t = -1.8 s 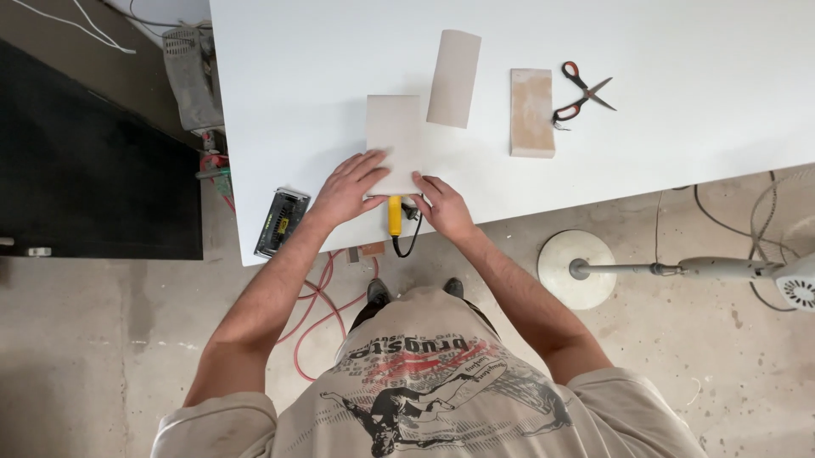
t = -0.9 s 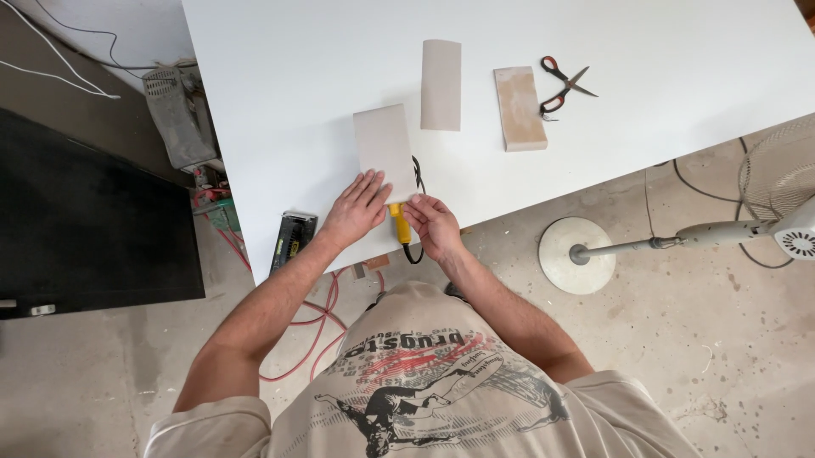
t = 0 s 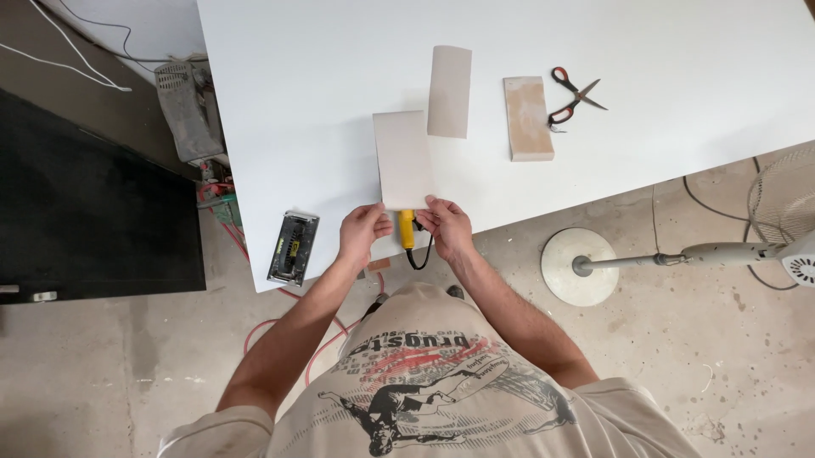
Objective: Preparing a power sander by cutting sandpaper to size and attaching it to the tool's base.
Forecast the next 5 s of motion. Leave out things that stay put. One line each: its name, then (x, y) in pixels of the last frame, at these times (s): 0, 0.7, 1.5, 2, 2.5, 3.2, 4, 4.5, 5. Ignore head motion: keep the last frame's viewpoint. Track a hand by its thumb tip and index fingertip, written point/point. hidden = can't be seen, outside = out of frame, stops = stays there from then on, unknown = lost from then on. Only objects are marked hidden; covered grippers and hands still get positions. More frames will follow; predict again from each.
right hand: (428, 198)/(432, 203) (430, 198)/(437, 199) (425, 201)/(434, 192) (426, 200)/(437, 192) (423, 202)/(436, 190) (424, 211)/(426, 205) (418, 212)/(420, 206) (428, 212)/(427, 208) (428, 211)/(424, 207)

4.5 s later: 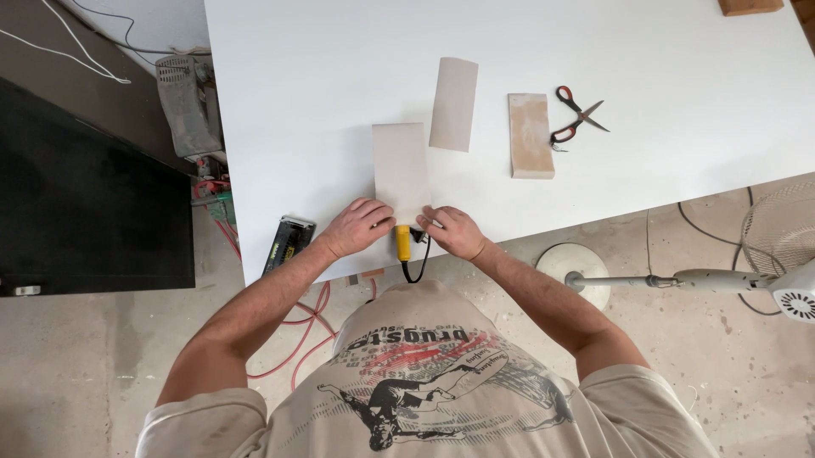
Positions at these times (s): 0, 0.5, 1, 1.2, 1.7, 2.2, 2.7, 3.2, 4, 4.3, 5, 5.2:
pale beige sandpaper sheet: (401, 173) (401, 173) (400, 173) (403, 172) (409, 172) (407, 172) (410, 165) (407, 120) (399, 106) stops
yellow power sander: (402, 232) (402, 232) (402, 232) (402, 232) (402, 232) (402, 232) (406, 220) (408, 159) (396, 142) stops
left hand: (391, 220)/(388, 221) (392, 220)/(388, 221) (391, 218)/(388, 221) (396, 219)/(393, 221) (393, 222)/(386, 206) (391, 221)/(393, 211) (412, 235)/(407, 244) (408, 178)/(407, 184) (383, 108)/(390, 95) (383, 107)/(388, 92) (386, 105)/(386, 97) (383, 108)/(386, 99)
right hand: (426, 224)/(425, 221) (426, 224)/(423, 220) (423, 225)/(427, 217) (429, 220)/(436, 211) (433, 221)/(437, 214) (432, 222)/(431, 213) (436, 211)/(435, 207) (428, 128)/(430, 119) (425, 111)/(423, 104) (422, 111)/(421, 104) (413, 108)/(413, 104) (412, 109)/(414, 109)

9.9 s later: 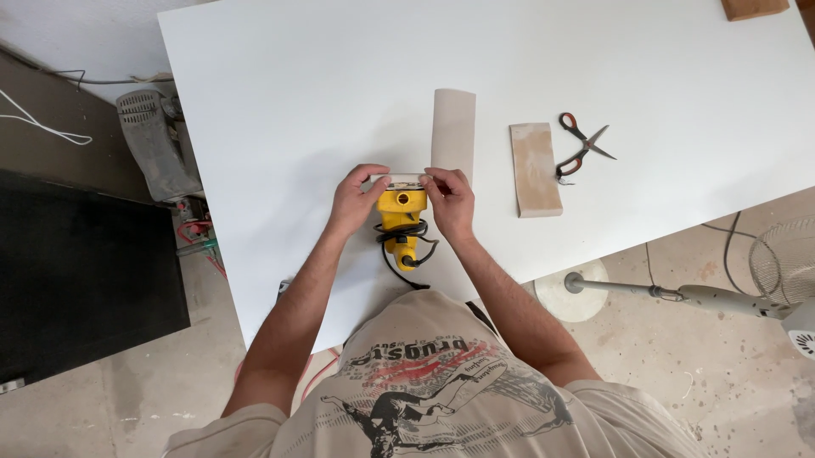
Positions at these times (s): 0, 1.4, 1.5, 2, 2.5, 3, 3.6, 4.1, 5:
pale beige sandpaper sheet: (402, 178) (405, 179) (406, 178) (402, 159) stops
left hand: (389, 178)/(389, 168) (402, 182)/(402, 173) (399, 180)/(401, 172) (391, 162)/(392, 148) (397, 150)/(401, 143) (396, 147)/(401, 142) stops
right hand: (422, 178)/(427, 171) (413, 183)/(418, 171) (417, 184)/(418, 170) (414, 158)/(415, 147) (405, 154)/(403, 140) (403, 147)/(400, 140) (409, 148)/(406, 141) (413, 146)/(411, 139) (405, 150)/(406, 135)

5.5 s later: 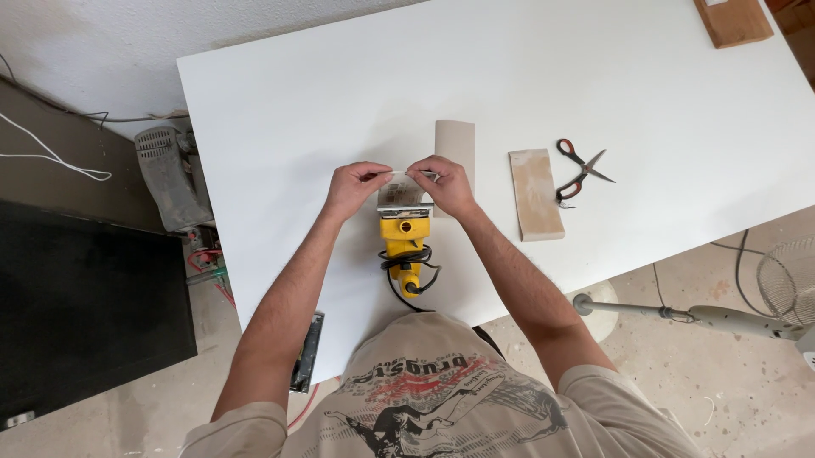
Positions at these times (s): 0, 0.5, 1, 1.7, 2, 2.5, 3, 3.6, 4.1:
pale beige sandpaper sheet: (401, 187) (397, 188) (399, 187) (404, 196) (406, 200) (404, 204) stops
left hand: (390, 177)/(390, 167) (388, 174)/(392, 170) (381, 176)/(385, 173) (383, 198)/(389, 193) (383, 206)/(388, 202) (383, 212)/(388, 200) (382, 212)/(385, 209) stops
right hand: (410, 174)/(407, 170) (401, 181)/(402, 170) (412, 176)/(411, 170) (426, 195)/(422, 189) (428, 205)/(428, 196) (429, 209)/(426, 203) (428, 212)/(428, 209) (432, 211)/(428, 209) (421, 208)/(422, 208)

